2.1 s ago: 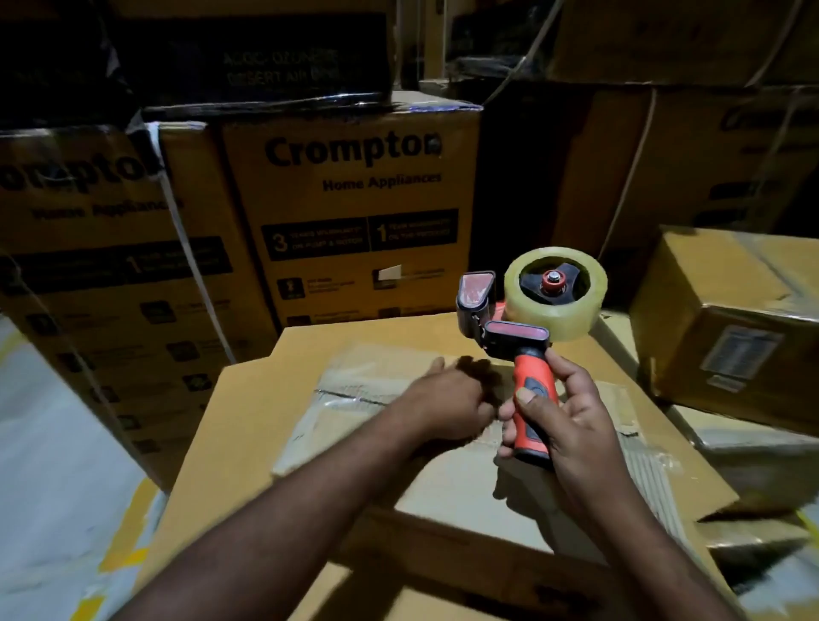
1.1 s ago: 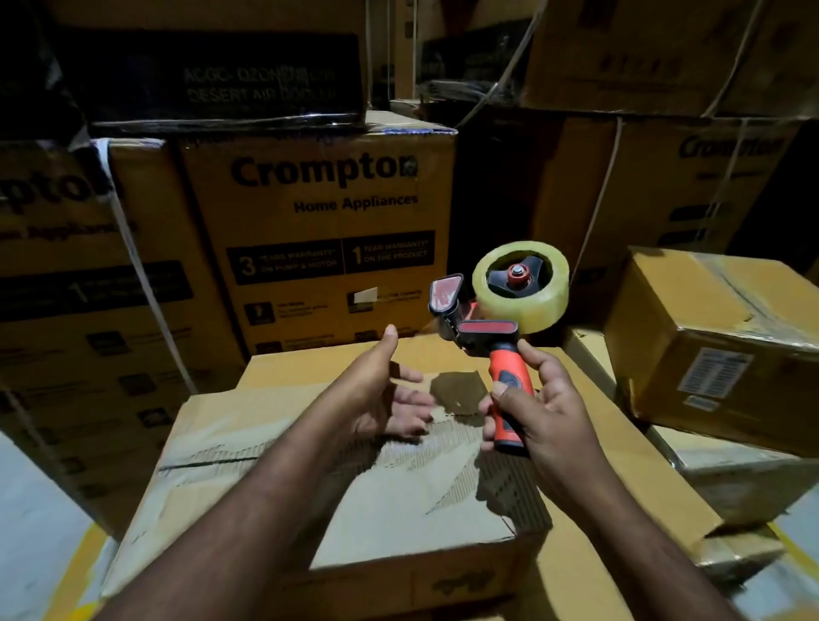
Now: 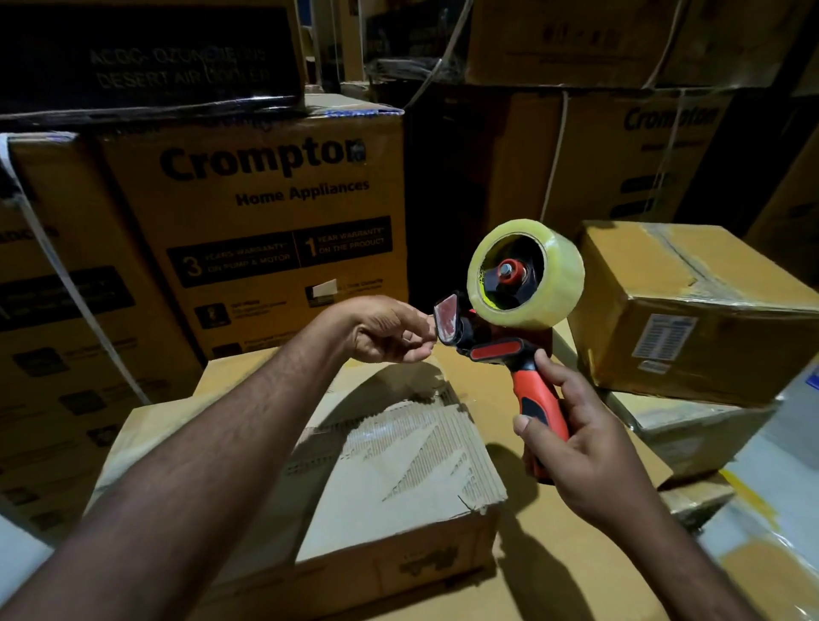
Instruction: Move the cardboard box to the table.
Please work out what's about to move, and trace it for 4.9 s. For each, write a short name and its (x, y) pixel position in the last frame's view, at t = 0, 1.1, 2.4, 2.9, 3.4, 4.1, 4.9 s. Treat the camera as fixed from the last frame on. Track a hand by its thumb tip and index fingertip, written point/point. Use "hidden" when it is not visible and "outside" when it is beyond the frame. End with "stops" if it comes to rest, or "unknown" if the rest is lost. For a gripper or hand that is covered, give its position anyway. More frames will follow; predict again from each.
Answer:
cardboard box with torn top surface: (301, 493) (301, 493) (301, 493) (301, 493) (301, 493) (278, 493) (278, 500)
red-handled tape dispenser: (514, 333) (466, 353) (473, 357) (474, 361) (494, 388) (489, 393) (515, 431)
left hand: (432, 340)/(435, 334) (428, 334)/(432, 337) (441, 339)/(438, 352) (438, 351)/(425, 367) (450, 349)/(436, 368) (455, 420)/(447, 361) (458, 395)/(454, 362)
right hand: (515, 422)/(533, 352) (468, 424)/(488, 360) (479, 426)/(492, 362) (500, 426)/(497, 358) (514, 468)/(520, 392) (498, 473)/(515, 401) (537, 532)/(551, 442)

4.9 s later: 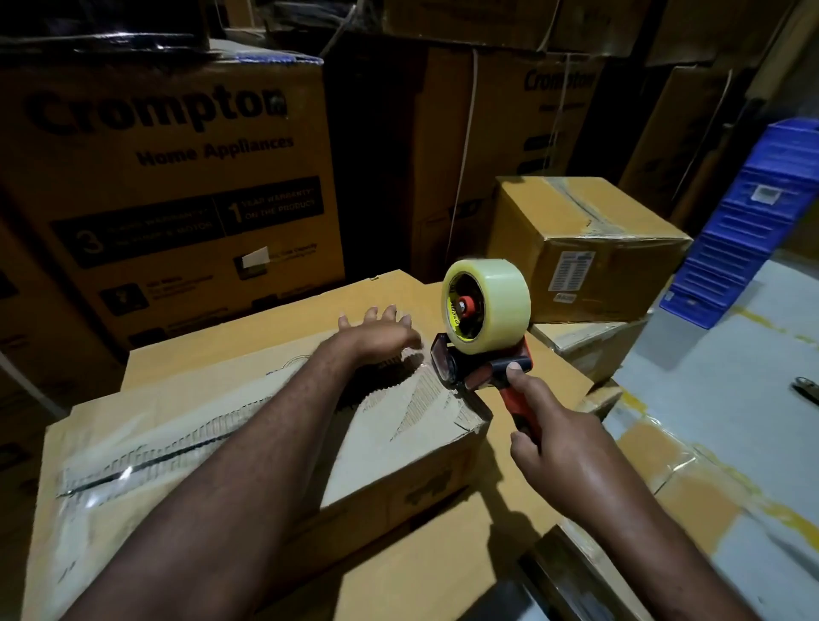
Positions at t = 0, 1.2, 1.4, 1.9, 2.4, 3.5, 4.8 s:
cardboard box with torn top surface: (262, 461) (284, 446) (289, 447) (299, 453) (301, 457) (313, 465) (219, 463)
red-handled tape dispenser: (484, 348) (540, 390) (543, 392) (559, 435) (559, 459) (530, 451) (485, 375)
left hand: (419, 337)/(408, 310) (462, 380)/(451, 352) (467, 377)/(452, 349) (464, 365)/(453, 351) (471, 371)/(457, 349) (469, 431)/(478, 410) (417, 415)/(417, 411)
right hand: (511, 423)/(514, 351) (580, 466)/(574, 388) (581, 479)/(582, 401) (589, 537)/(608, 453) (585, 564)/(624, 495) (569, 556)/(572, 472) (498, 408)/(498, 372)

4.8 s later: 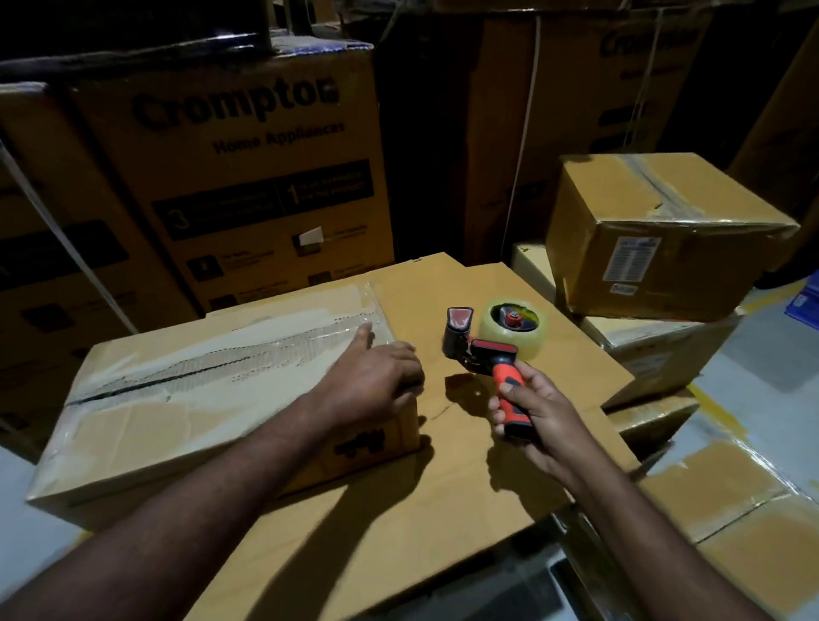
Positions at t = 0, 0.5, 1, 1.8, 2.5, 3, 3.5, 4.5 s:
cardboard box with torn top surface: (230, 399) (223, 382) (247, 372) (244, 379) (240, 383) (230, 374) stops
red-handled tape dispenser: (499, 359) (453, 352) (453, 343) stops
left hand: (418, 387)/(421, 384) (418, 379)/(429, 360) (414, 316)/(426, 290) (377, 291)/(365, 292) (374, 277)/(373, 295) (372, 271)/(365, 292) (368, 270)/(358, 294) (313, 310)/(312, 293)
right hand: (502, 391)/(512, 357) (450, 378)/(460, 356) (432, 321)/(433, 321) (363, 346)/(386, 314) (368, 289)/(370, 298) (383, 322)/(390, 346) (372, 377)/(392, 333) (318, 314)/(325, 290)

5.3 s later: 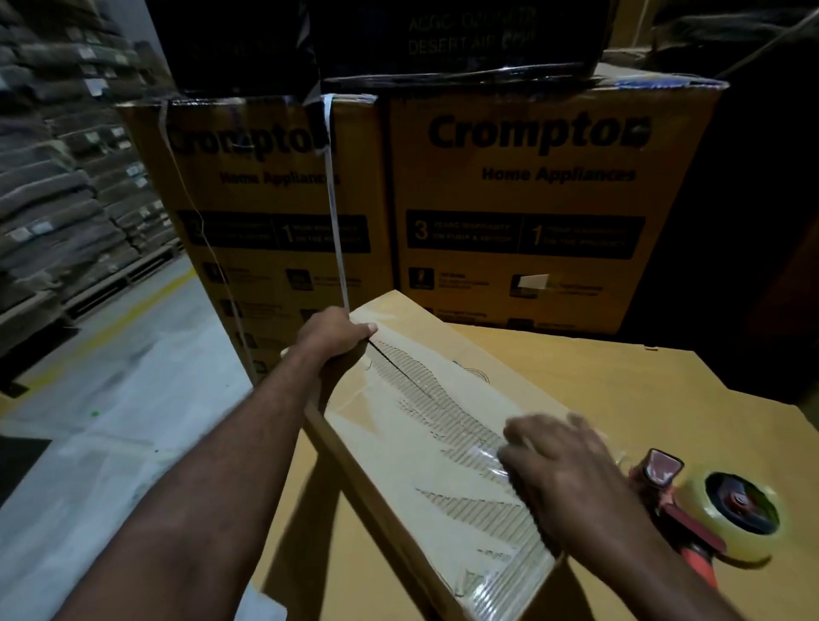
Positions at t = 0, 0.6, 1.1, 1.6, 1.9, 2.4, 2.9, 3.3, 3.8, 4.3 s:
cardboard box with torn top surface: (442, 455) (464, 448) (445, 451) (449, 448) (452, 450) (459, 449) (477, 461) (483, 478) (458, 490) (448, 494)
left hand: (376, 323)/(353, 332) (365, 332)/(350, 328) (346, 350)/(344, 360) (319, 362)/(319, 385) (291, 382)/(304, 374) (291, 380)/(294, 369) (293, 375)/(303, 364) (352, 363)/(366, 357) (358, 355)/(365, 349) (584, 555)/(544, 477)
right hand: (508, 499)/(497, 463) (389, 359)/(377, 357) (353, 342)/(348, 342) (377, 324)/(382, 326) (371, 324)/(377, 326) (306, 372)/(312, 378) (378, 317)/(383, 320) (379, 378)/(374, 377) (568, 497)/(565, 486) (590, 462)/(611, 439)

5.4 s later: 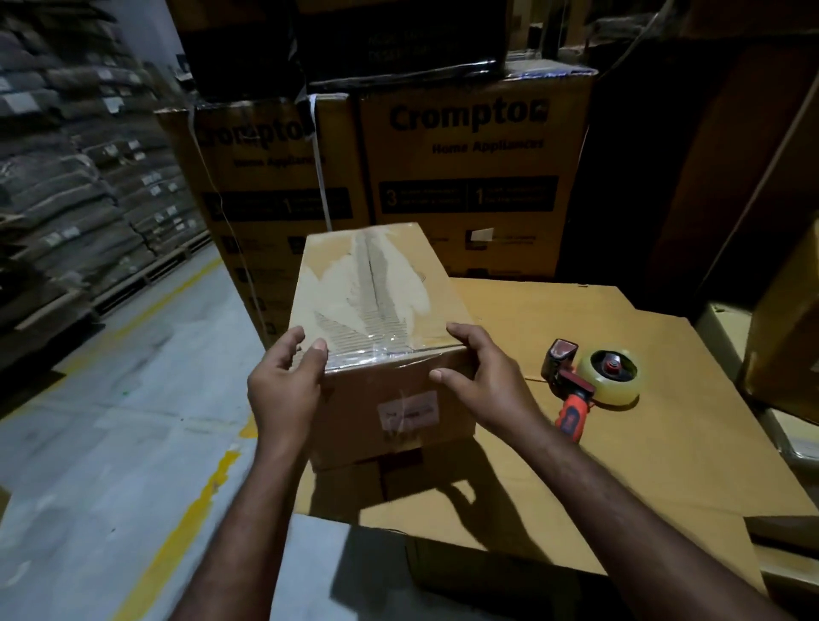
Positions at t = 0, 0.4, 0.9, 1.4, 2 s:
cardboard box with torn top surface: (381, 339) (510, 265) outside outside outside
left hand: (320, 339)/(299, 331) (421, 288)/(399, 249) (722, 393)/(733, 317) outside outside
right hand: (436, 368)/(449, 319) (592, 302)/(647, 234) outside outside outside

